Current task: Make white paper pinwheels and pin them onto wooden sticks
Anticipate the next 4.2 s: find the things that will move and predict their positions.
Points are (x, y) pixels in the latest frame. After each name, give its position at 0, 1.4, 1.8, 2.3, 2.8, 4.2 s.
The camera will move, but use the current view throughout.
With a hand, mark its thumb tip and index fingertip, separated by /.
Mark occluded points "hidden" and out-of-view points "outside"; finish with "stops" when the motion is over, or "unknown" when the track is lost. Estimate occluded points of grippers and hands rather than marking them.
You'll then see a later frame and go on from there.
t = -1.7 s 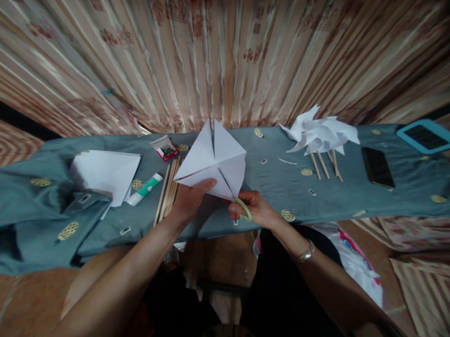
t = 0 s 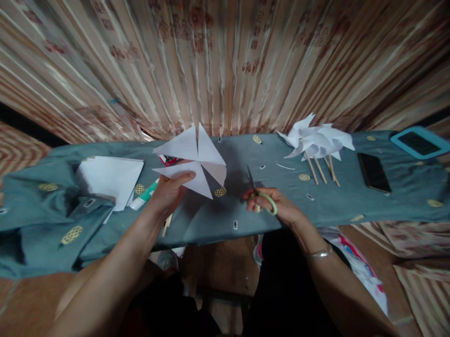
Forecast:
scissors with light green handles: (256, 193) (235, 195) (231, 204) stops
left hand: (199, 174)/(193, 165) (206, 172)/(201, 166) (208, 169)/(201, 156) (211, 172)/(205, 164) stops
right hand: (252, 199)/(245, 199) (229, 200)/(225, 200) (222, 217)/(223, 217) stops

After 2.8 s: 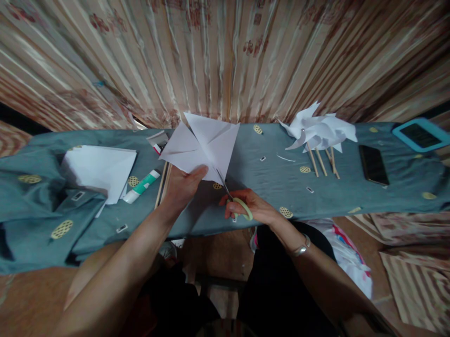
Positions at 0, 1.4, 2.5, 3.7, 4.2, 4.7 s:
white paper square with diagonal slits: (201, 147) (200, 148) (205, 153) (210, 156) (214, 158) (213, 158)
left hand: (211, 165)/(203, 154) (208, 166)/(203, 156) (211, 171)/(205, 165) (217, 175)/(209, 168) (217, 178)/(212, 174) (217, 178)/(212, 172)

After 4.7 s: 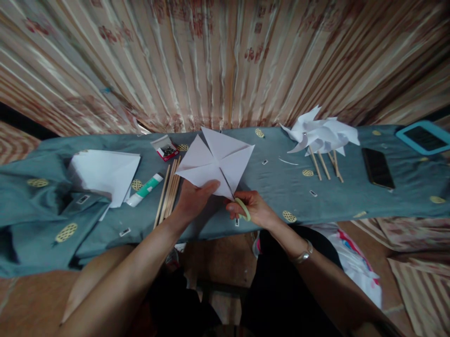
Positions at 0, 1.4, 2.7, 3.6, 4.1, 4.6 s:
white paper square with diagonal slits: (216, 162) (198, 155) (214, 186) (211, 188) stops
scissors with light green handles: (234, 198) (238, 201) (263, 182) (268, 184) stops
left hand: (220, 182)/(214, 176) (208, 171)/(203, 167) (204, 200)/(213, 191) unknown
right hand: (223, 211)/(228, 209) (230, 213)/(234, 204) (266, 183)/(269, 180) (238, 175)/(241, 158) (232, 177)/(234, 161) (225, 182)/(221, 174)

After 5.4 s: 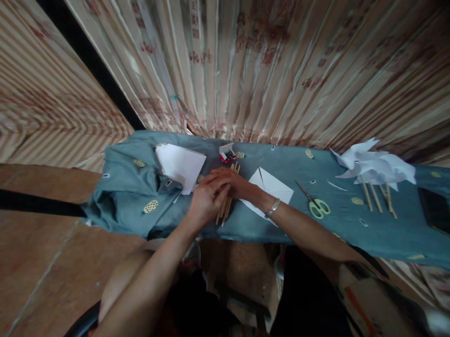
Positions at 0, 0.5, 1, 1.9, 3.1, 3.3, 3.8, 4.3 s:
green and white glue stick: (238, 187) (257, 190) (287, 189) (293, 185) (283, 184) (281, 183) (279, 184) (276, 185)
white glue stick cap: (223, 189) (237, 188) (217, 181) stops
left hand: (228, 185)/(232, 182) (249, 194)/(243, 182) (223, 181)/(219, 177) (253, 200)/(257, 190) (269, 223)/(272, 204) stops
right hand: (213, 187)/(210, 186) (255, 198)/(251, 189) (292, 192)/(285, 187) (297, 177)/(289, 182) unknown

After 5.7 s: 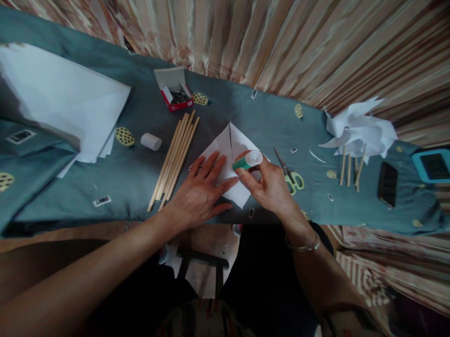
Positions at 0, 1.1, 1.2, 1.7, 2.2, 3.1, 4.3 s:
green and white glue stick: (246, 161) (248, 162) (248, 162) (247, 157) (257, 149) (267, 148) (230, 176)
white glue stick cap: (150, 141) (150, 141) (150, 141) (150, 141) (150, 141) hidden (194, 177)
left hand: (230, 205)/(237, 179) (229, 205)/(237, 180) (229, 205)/(237, 180) (229, 205)/(237, 180) (229, 204)/(236, 180) (152, 146)/(170, 134) (207, 190)/(201, 166)
right hand: (238, 170)/(239, 164) (240, 170)/(240, 161) (240, 169)/(240, 161) (237, 166)/(240, 158) (246, 152)/(248, 153) (278, 139)/(264, 147) (239, 180)/(236, 167)

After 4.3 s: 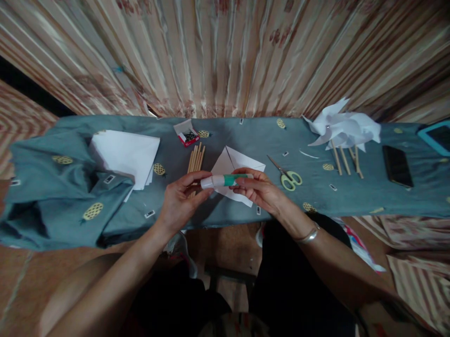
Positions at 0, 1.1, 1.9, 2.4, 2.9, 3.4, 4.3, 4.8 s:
green and white glue stick: (231, 180) (231, 183) (177, 169) stops
white glue stick cap: (207, 183) (209, 189) (164, 178) stops
left hand: (217, 191)/(211, 177) (219, 194)/(216, 182) (172, 178)/(169, 170) (175, 177)/(175, 166) (186, 180)/(182, 161) (233, 199)/(237, 194) (236, 195)/(237, 197) (237, 193)/(239, 186)
right hand: (236, 181)/(235, 174) (235, 184)/(232, 178) (253, 180)/(251, 174) (253, 185)/(250, 180) (259, 185)/(254, 180) (257, 193)/(246, 186) (254, 202)/(246, 187) (244, 183)/(244, 185)

